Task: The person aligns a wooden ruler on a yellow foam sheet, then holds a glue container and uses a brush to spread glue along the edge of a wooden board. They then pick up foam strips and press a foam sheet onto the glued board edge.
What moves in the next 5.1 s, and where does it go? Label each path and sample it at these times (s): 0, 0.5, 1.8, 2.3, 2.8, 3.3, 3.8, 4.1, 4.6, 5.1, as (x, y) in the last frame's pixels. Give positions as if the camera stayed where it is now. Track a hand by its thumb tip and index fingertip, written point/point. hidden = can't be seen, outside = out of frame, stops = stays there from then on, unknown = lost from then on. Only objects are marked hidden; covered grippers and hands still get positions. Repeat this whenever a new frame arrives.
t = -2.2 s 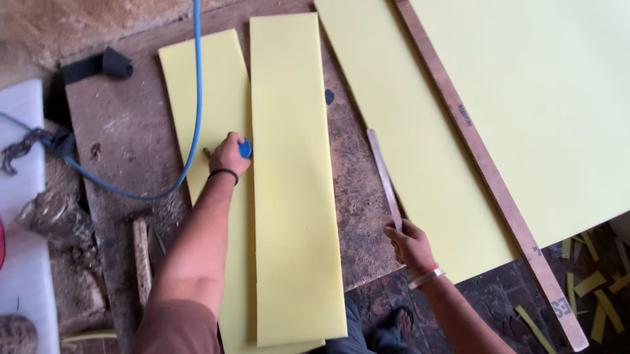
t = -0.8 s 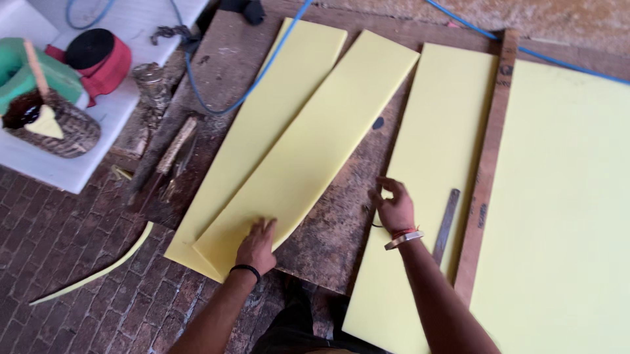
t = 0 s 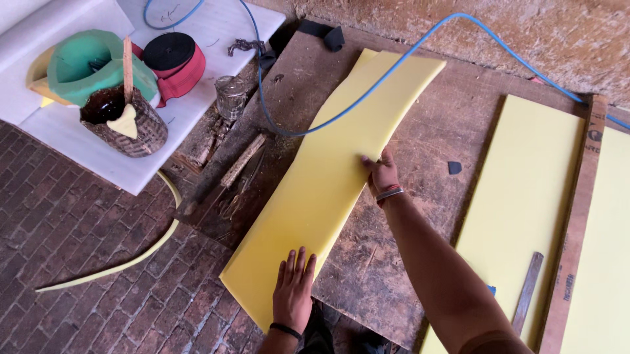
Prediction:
yellow foam strip: (333, 187) (333, 181) (324, 194) (243, 264) outside outside outside outside hidden hidden
yellow foam strip: (320, 123) (320, 123) (295, 164) (198, 240) outside outside outside outside hidden hidden
left hand: (300, 280)/(311, 253) (259, 284)/(230, 298) (238, 308)/(250, 299) outside outside outside outside outside outside unknown
right hand: (363, 155)/(367, 143) (355, 190)/(360, 182) (360, 183)/(355, 184) (272, 249)/(269, 236) outside outside outside outside outside unknown

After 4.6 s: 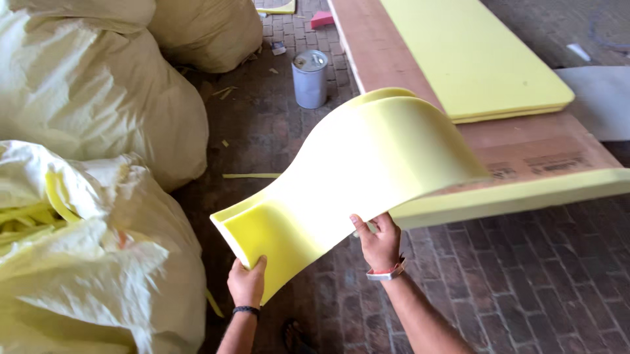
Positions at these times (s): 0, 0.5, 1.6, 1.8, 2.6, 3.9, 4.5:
yellow foam strip: (354, 167) (287, 83) outside outside outside outside outside
yellow foam strip: (374, 95) (362, 100) outside outside outside outside hidden
left hand: (263, 256)/(255, 256) (235, 156)/(232, 160) (238, 6)/(237, 11) outside outside outside outside
right hand: (355, 216)/(361, 210) (317, 106)/(323, 99) outside outside outside outside outside

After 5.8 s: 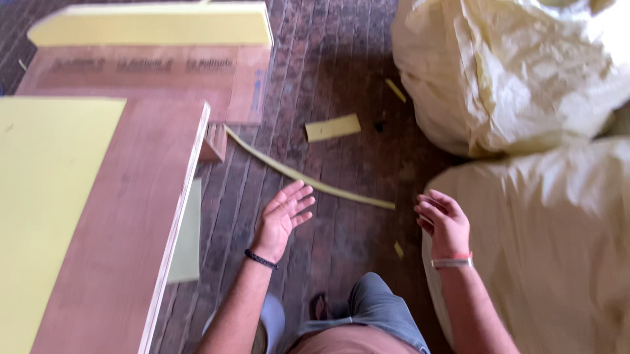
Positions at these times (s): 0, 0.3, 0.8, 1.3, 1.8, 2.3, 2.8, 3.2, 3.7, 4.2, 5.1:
left hand: (292, 200)/(301, 183) (305, 79)/(310, 70) outside outside outside outside outside outside outside outside outside
right hand: (425, 205)/(431, 194) (428, 109)/(435, 104) outside outside outside outside outside outside outside outside outside

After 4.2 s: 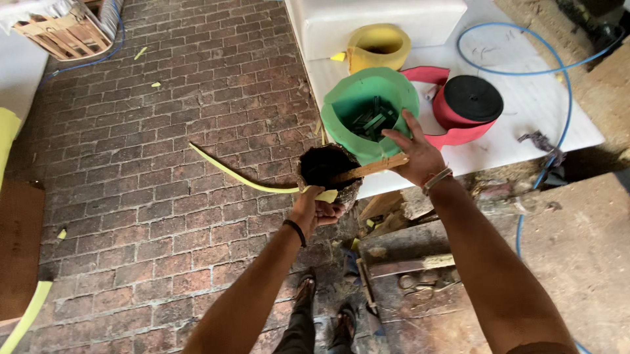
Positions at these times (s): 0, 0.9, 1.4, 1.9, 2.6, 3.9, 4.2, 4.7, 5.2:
crusty glue container: (330, 174) (241, 213) (112, 327) outside outside outside outside outside outside
wooden glue stick: (366, 170) (274, 210) outside outside outside outside outside outside outside
green foam roll: (370, 113) (415, 103) hidden hidden hidden hidden hidden hidden hidden
left hand: (319, 187)/(333, 201) (234, 235)/(253, 242) (120, 347)/(150, 338) outside outside outside outside outside outside
right hand: (394, 166)/(388, 133) (376, 139)/(390, 121) (113, 312)/(108, 304) outside outside outside outside outside outside

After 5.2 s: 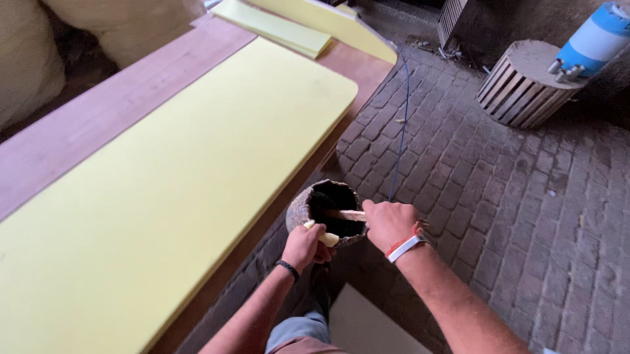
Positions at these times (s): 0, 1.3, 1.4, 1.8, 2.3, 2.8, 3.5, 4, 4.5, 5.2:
crusty glue container: (327, 213) (381, 29) (377, 21) (368, 1) outside outside outside outside outside outside
wooden glue stick: (361, 216) (404, 10) (402, 1) outside outside outside outside outside outside (238, 4)
left hand: (320, 227)/(329, 245) (380, 33)/(387, 42) (378, 26)/(384, 34) (371, 4)/(377, 11) outside outside outside outside outside outside
right hand: (372, 219)/(374, 213) (406, 13)/(408, 9) (403, 3)/outside outside outside outside outside outside outside (254, 9)/(252, 11)

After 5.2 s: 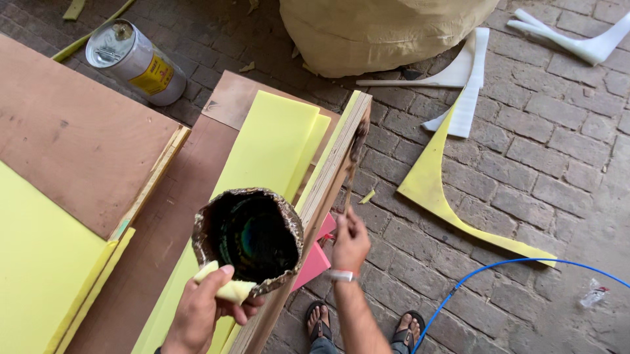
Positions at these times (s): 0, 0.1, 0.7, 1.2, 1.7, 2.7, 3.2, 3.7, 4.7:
crusty glue container: (248, 241) (246, 242) (237, 250) (239, 248) (243, 242) (241, 245) (242, 242) (246, 237) (241, 241)
wooden glue stick: (352, 169) (349, 179) (366, 157) (349, 181) (328, 215) (363, 166) (348, 178) (333, 205) (324, 208)
left hand: (227, 265)/(248, 283) (227, 271)/(249, 281) (213, 283)/(225, 274) (216, 277)/(233, 282) (223, 276)/(246, 291) (219, 281)/(242, 307) (221, 276)/(242, 295) (228, 276)/(252, 290) (224, 277)/(249, 298)
right hand: (341, 217)/(348, 207) (339, 220)/(346, 210) (351, 195)/(357, 190) (338, 221)/(343, 214) (320, 257)/(327, 248) (346, 198)/(355, 193) (326, 228)/(335, 221) (325, 241)/(317, 238) (322, 239)/(311, 233)

